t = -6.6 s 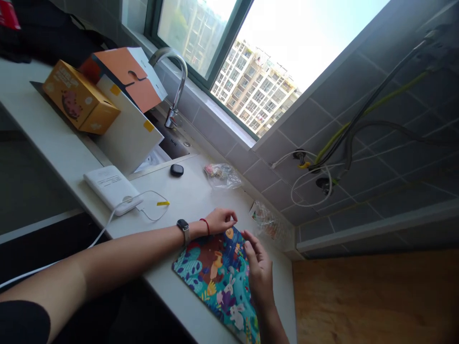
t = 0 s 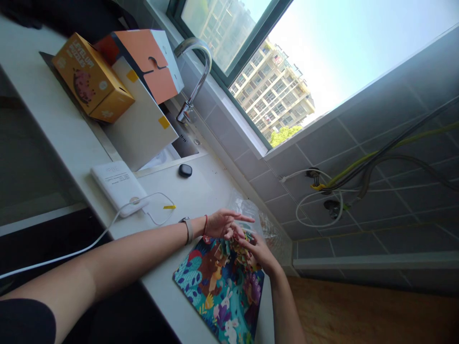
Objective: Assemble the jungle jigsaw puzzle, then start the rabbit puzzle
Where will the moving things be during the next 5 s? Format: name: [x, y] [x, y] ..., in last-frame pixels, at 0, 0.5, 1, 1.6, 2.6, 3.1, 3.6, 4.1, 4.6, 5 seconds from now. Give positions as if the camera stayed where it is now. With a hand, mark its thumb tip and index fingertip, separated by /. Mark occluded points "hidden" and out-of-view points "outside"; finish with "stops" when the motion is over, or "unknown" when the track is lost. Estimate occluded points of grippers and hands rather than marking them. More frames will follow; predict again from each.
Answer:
pile of colorful jigsaw pieces: [237, 239] [238, 260] [230, 261] [233, 267] stops
light teal jigsaw piece: hidden hidden [228, 226] [228, 226] [227, 221] [224, 209] [226, 209] [228, 209] [229, 232] [227, 234]
left hand: [241, 217]/[253, 225] [232, 200]/[232, 208] [235, 208]/[233, 213] [236, 205]/[226, 214] [225, 227]/[229, 213] [227, 214]/[226, 205] unknown
right hand: [238, 239]/[237, 232] [241, 261]/[239, 252] [249, 256]/[245, 255] [259, 257]/[250, 261] stops

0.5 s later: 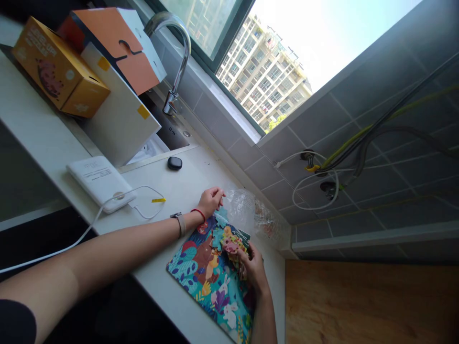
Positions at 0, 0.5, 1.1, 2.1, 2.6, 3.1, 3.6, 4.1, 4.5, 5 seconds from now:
light teal jigsaw piece: hidden [224, 216] [224, 216] [223, 211] [220, 200] [223, 200] [225, 200] [226, 221] [224, 223] [221, 225]
left hand: [226, 189]/[227, 197] [229, 197]/[228, 202] [231, 194]/[221, 204] [222, 217]/[225, 203] [223, 205]/[222, 196] unknown
right hand: [239, 248]/[237, 240] [247, 243]/[243, 242] [257, 243]/[249, 248] [263, 244]/[254, 248] [261, 243]/[254, 248] stops

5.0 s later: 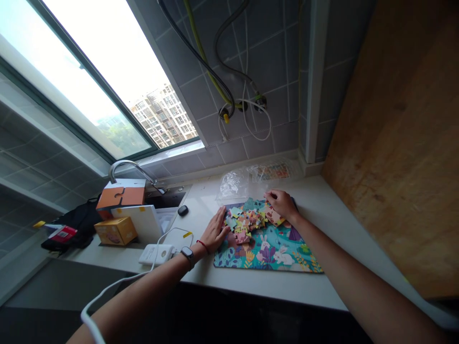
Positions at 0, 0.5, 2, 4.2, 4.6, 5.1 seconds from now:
left hand: [229, 227]/[226, 208] [219, 217]/[219, 208] stops
right hand: [264, 193]/[265, 202] [265, 193]/[265, 199] [262, 195]/[263, 201] [265, 183]/[276, 194] stops

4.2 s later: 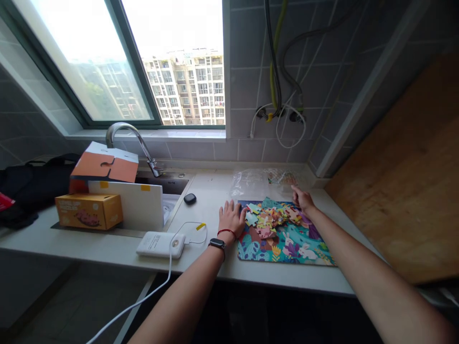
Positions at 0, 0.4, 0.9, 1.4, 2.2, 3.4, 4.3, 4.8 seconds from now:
pile of colorful jigsaw pieces: [271, 219] [271, 219] [271, 219] [271, 219] [274, 220] [273, 220] [276, 225] [275, 229]
dark green jigsaw piece: hidden hidden hidden hidden hidden hidden [283, 203] [292, 200]
left hand: [244, 209]/[241, 204] [243, 210]/[240, 205] [242, 210]/[240, 206] [253, 205]/[252, 203] [274, 210]/[274, 211] [276, 217]/[276, 203] [276, 217]/[280, 206] [277, 217]/[280, 218]
right hand: [290, 185]/[296, 197] [290, 185]/[295, 198] [290, 186]/[295, 199] [289, 190]/[292, 203] [282, 196]/[285, 206] [277, 224]/[270, 200] [287, 200]/[286, 197] [293, 200]/[291, 198]

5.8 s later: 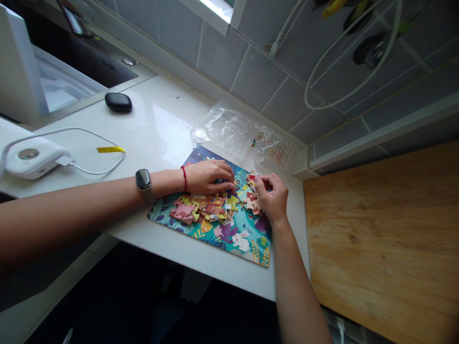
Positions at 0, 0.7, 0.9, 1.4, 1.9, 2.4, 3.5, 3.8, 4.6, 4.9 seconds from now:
left hand: [235, 187]/[236, 190] [234, 189]/[237, 187] [234, 189]/[238, 186] [233, 189]/[236, 186] [233, 190]/[237, 184] [232, 189]/[241, 181] [232, 190]/[235, 189] [230, 188]/[234, 187] [227, 178]/[243, 175] [231, 172]/[237, 175]
right hand: [256, 177]/[254, 181] [246, 181]/[244, 177] [249, 180]/[247, 183] [250, 178]/[247, 175] [249, 179]/[246, 173] [254, 178]/[250, 171] [263, 174]/[257, 173] stops

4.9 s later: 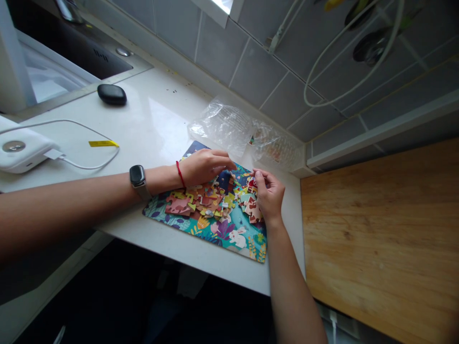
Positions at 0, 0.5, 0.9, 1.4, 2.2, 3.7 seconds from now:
dark blue jigsaw piece: [224, 179] [218, 166] hidden hidden hidden hidden
left hand: [229, 169]/[235, 172] [227, 156]/[235, 156] [212, 124]/[228, 149] [205, 112]/[230, 144] [221, 134]/[229, 153] [221, 137]/[223, 141]
right hand: [258, 172]/[251, 171] [257, 172]/[251, 172] [244, 175]/[240, 173] [202, 176]/[219, 161] [208, 173]/[222, 162] [226, 173]/[222, 166]

